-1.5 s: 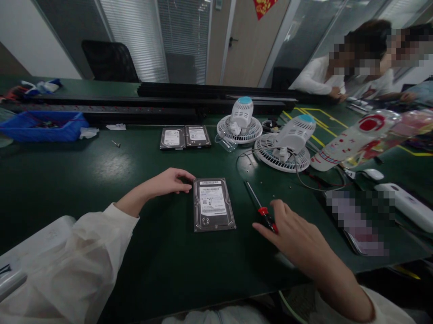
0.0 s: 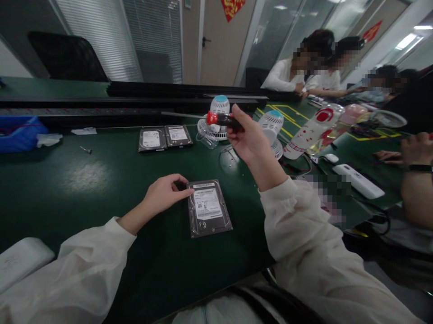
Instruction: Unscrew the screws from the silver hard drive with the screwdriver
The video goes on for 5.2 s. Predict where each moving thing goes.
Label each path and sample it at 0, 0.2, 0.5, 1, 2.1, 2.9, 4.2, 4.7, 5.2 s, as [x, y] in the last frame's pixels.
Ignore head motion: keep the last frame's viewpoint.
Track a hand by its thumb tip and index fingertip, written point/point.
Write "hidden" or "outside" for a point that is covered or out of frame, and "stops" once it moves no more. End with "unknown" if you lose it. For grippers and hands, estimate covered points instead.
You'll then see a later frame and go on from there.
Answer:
red and black screwdriver: [216, 119] [216, 124] [216, 133] [193, 145] [188, 148] [188, 146] [195, 150] stops

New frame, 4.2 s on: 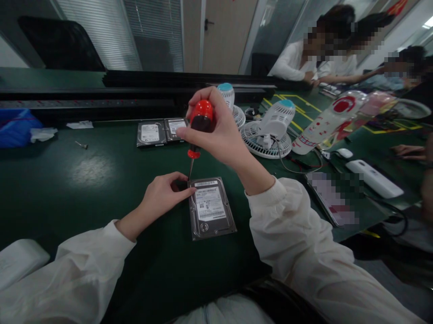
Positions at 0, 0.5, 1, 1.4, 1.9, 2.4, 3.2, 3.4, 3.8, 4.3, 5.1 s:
right hand: [177, 128]/[187, 104] [179, 116]/[182, 110] [186, 134]/[184, 100] [183, 128]/[184, 100] [186, 128]/[186, 99] [184, 131]/[187, 102] [185, 128]/[185, 102] [181, 126]/[192, 108] [181, 125]/[193, 108] [184, 128]/[191, 104] [180, 129]/[191, 105]

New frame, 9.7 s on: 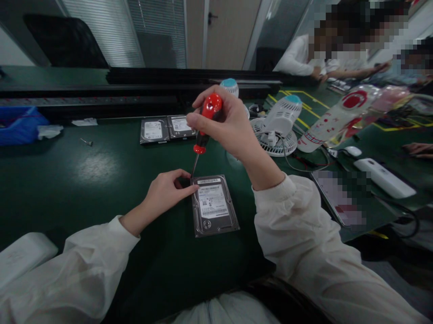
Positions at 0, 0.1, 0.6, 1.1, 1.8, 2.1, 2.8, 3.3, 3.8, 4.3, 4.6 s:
right hand: [188, 116]/[194, 106] [192, 117]/[194, 100] [187, 128]/[196, 104] [186, 128]/[196, 103] [195, 127]/[194, 91] [189, 124]/[197, 100] [194, 127]/[188, 90] [199, 122]/[189, 86] [199, 121]/[194, 91] stops

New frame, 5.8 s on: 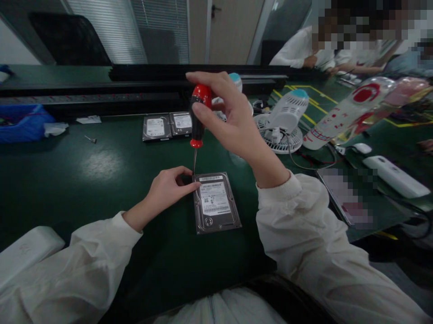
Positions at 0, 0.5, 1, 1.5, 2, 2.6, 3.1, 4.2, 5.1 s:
right hand: [192, 106]/[184, 81] [195, 100]/[183, 82] [192, 105]/[184, 88] [200, 103]/[183, 86] [193, 109]/[179, 85] [201, 108]/[177, 85] [199, 107]/[177, 83] [198, 108]/[182, 87] [199, 111]/[184, 87]

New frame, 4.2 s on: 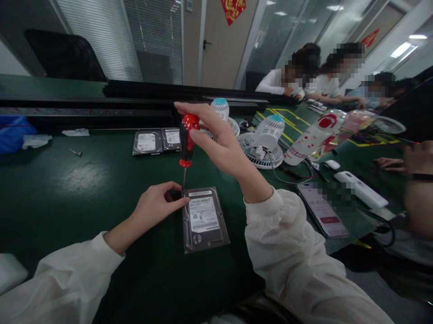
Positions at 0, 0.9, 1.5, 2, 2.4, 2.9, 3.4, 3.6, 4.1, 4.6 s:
right hand: [188, 131]/[173, 112] [189, 133]/[175, 112] [192, 129]/[176, 110] [195, 130]/[178, 105] [192, 130]/[177, 107] [189, 132]/[176, 114] [196, 129]/[175, 110] [193, 129]/[178, 114] [195, 126]/[181, 112] [192, 129]/[184, 116]

